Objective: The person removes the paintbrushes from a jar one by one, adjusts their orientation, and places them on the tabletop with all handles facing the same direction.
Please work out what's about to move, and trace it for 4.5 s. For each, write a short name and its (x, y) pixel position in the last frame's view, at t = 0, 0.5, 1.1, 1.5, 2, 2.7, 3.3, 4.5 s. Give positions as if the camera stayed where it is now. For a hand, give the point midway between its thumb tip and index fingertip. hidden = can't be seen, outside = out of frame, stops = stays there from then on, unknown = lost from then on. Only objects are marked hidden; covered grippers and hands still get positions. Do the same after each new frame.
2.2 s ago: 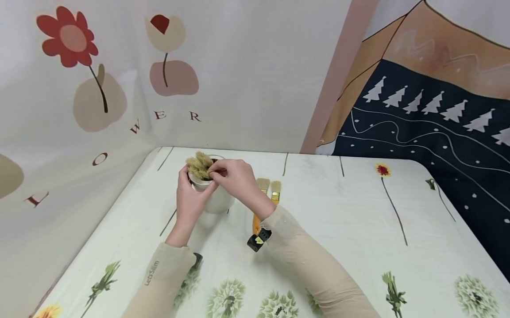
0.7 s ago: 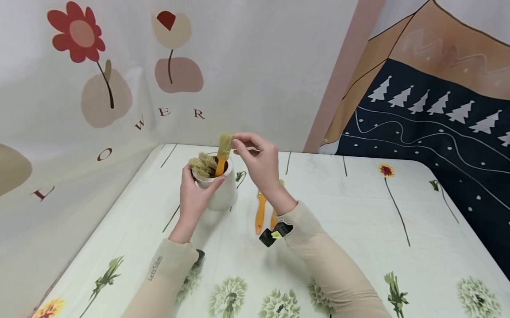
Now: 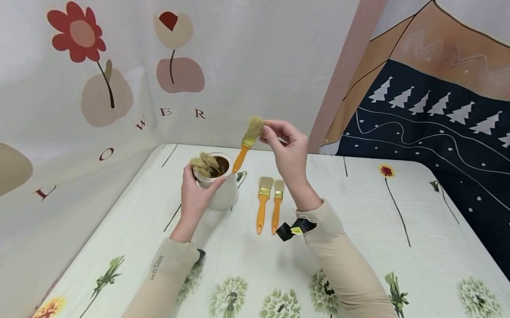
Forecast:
narrow orange-handled paintbrush: (245, 147) (266, 158) (279, 169) (283, 183) (288, 195) (288, 202) stops
right hand: (256, 127) (276, 136) (287, 147) (289, 157) (290, 170) (289, 180) (289, 182) (292, 174)

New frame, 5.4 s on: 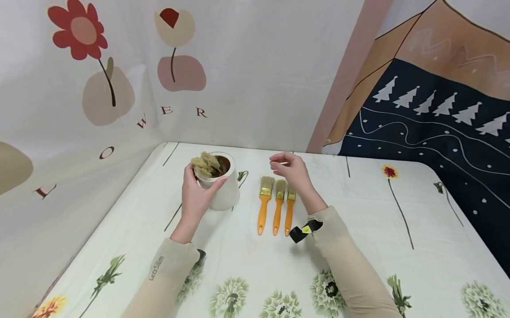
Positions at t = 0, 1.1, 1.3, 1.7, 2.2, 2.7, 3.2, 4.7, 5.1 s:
wide orange-handled paintbrush: hidden (209, 164) (209, 164) (210, 164) (209, 163) (215, 161) (227, 151) (295, 171) (302, 185)
right hand: (264, 161) (207, 159) (206, 162) (206, 165) (205, 163) (211, 156) (224, 143) (300, 154) (305, 167)

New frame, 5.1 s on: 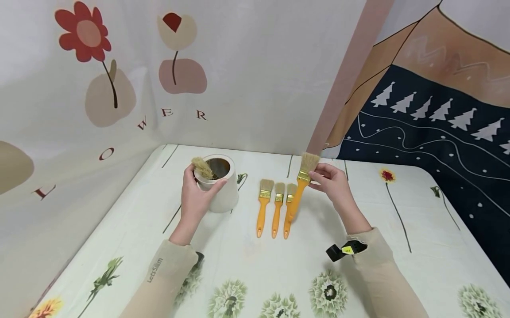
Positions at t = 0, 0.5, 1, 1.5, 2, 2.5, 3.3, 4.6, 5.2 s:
wide orange-handled paintbrush: (301, 187) (304, 202) (302, 208) (302, 210) (303, 210) (303, 209) (307, 203) stops
right hand: (304, 169) (304, 184) (301, 193) (301, 194) (302, 195) (304, 190) (282, 166) (201, 169) (199, 170)

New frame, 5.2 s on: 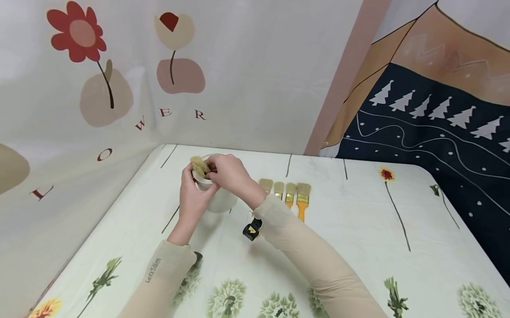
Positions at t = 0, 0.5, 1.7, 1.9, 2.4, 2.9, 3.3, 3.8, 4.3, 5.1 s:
wide orange-handled paintbrush: (200, 166) (201, 166) (216, 156) (222, 152) (246, 142) (279, 147) (297, 159) (313, 180) (319, 200) (318, 209)
right hand: (197, 170) (200, 169) (211, 149) (218, 145) (246, 135) (280, 141) (299, 150) (314, 164) (320, 183) (316, 194)

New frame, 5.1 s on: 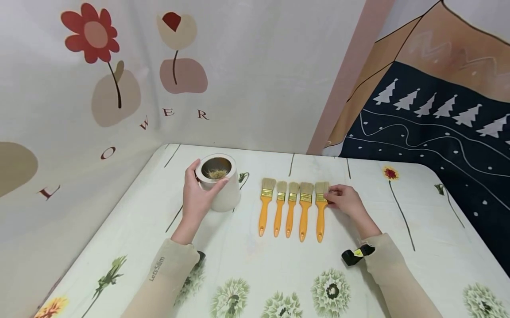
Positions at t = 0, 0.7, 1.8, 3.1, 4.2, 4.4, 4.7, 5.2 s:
right hand: (319, 193) (320, 194) (313, 175) (251, 167) (219, 173) (214, 174) (212, 175) (209, 174)

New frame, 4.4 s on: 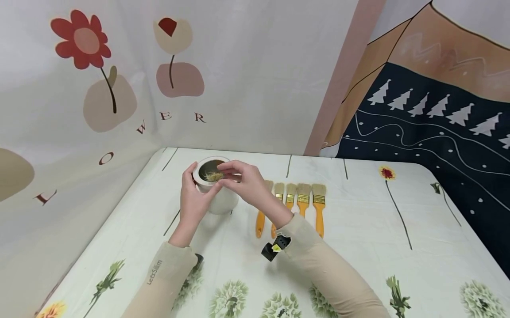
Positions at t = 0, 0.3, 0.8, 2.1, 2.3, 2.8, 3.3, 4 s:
narrow orange-handled paintbrush: (214, 176) (214, 176) (213, 176) (214, 172) (214, 170) (220, 160) (254, 149) hidden
right hand: (211, 175) (209, 176) (206, 176) (211, 166) (213, 161) (227, 146) (266, 129) unknown

